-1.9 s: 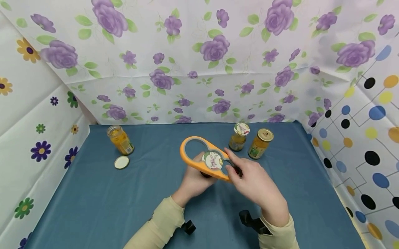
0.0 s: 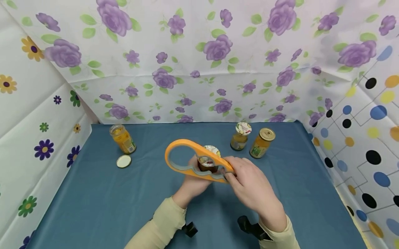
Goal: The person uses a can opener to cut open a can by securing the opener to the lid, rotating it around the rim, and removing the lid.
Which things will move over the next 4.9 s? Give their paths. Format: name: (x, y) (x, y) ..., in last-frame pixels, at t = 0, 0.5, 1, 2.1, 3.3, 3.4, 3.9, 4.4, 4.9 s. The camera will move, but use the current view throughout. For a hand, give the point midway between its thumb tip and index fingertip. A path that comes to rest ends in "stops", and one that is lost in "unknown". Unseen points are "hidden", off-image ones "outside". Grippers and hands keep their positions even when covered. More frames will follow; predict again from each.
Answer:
orange jar opener: (198, 161) (211, 155) (213, 159) (213, 158) (214, 163) (213, 162) (213, 161) (212, 155) (213, 157)
glass jar of dark brown food: (208, 165) (206, 169) (209, 173) (208, 171) (208, 174) (207, 174) (207, 172) stops
white patterned jar lid: (209, 154) (212, 156) (217, 161) (216, 161) (215, 162) (215, 162) stops
right hand: (218, 165) (220, 157) (223, 161) (217, 153) (213, 160) (213, 160) (214, 169) (215, 153) (215, 153)

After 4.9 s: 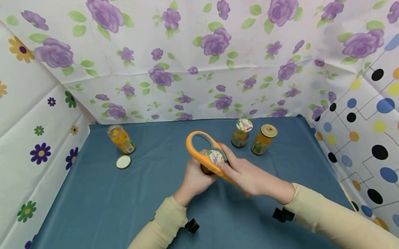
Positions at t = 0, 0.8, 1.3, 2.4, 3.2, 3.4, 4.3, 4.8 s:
orange jar opener: (213, 156) (206, 152) (202, 150) (215, 168) (219, 172) stops
glass jar of dark brown food: (208, 169) (204, 165) (200, 164) (213, 177) (212, 177) (212, 176) (212, 175) (211, 173)
white patterned jar lid: (214, 158) (210, 152) (205, 150) (219, 168) (223, 172) (224, 172) stops
left hand: (215, 164) (213, 156) (207, 157) (223, 177) (226, 178) (225, 177) (224, 176) (223, 175)
right hand: (215, 152) (207, 150) (208, 153) (221, 166) (226, 169) stops

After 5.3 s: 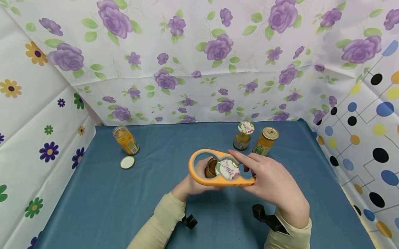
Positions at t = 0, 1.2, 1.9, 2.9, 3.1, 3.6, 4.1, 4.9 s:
glass jar of dark brown food: (211, 171) (167, 142) (156, 137) (153, 137) (153, 137) stops
left hand: (223, 173) (175, 140) (162, 133) (158, 134) (157, 133) (155, 134) (153, 138) (160, 137)

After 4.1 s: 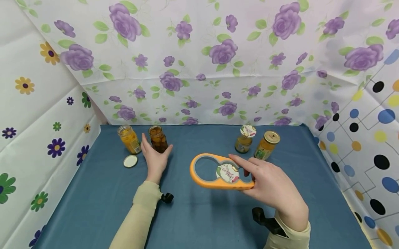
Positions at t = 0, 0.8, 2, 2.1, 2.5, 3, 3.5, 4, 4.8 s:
left hand: (156, 138) (164, 137) (213, 163) (213, 163) (212, 165) (217, 166) (221, 166) (221, 167) (218, 169)
right hand: (232, 171) (232, 171) (230, 170) (230, 170) (229, 171) (226, 172) (225, 172) stops

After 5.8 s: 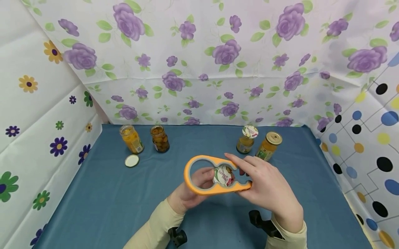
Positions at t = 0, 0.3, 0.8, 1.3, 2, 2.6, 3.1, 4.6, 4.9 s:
white patterned jar lid: (223, 176) (216, 172) (192, 157) (176, 157) (161, 152) (157, 153) (155, 154) (160, 160) (160, 160)
left hand: (219, 171) (216, 165) (194, 154) (177, 154) (163, 149) (159, 149) (158, 151) (162, 156) (163, 157)

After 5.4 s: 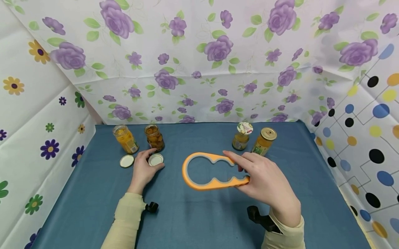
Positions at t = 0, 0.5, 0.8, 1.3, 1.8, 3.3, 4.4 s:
orange jar opener: (216, 172) (216, 168) (217, 154) (251, 133) (257, 134) (252, 138) (218, 155)
jar of greenish food with patterned lid: (242, 136) (242, 136) (242, 136) (242, 136) (242, 136) (240, 135) (214, 163)
left hand: (158, 155) (154, 148) (160, 143) (205, 138) (233, 136) (240, 134) (217, 160)
right hand: (227, 167) (226, 164) (225, 153) (257, 136) (262, 137) (258, 141) (226, 155)

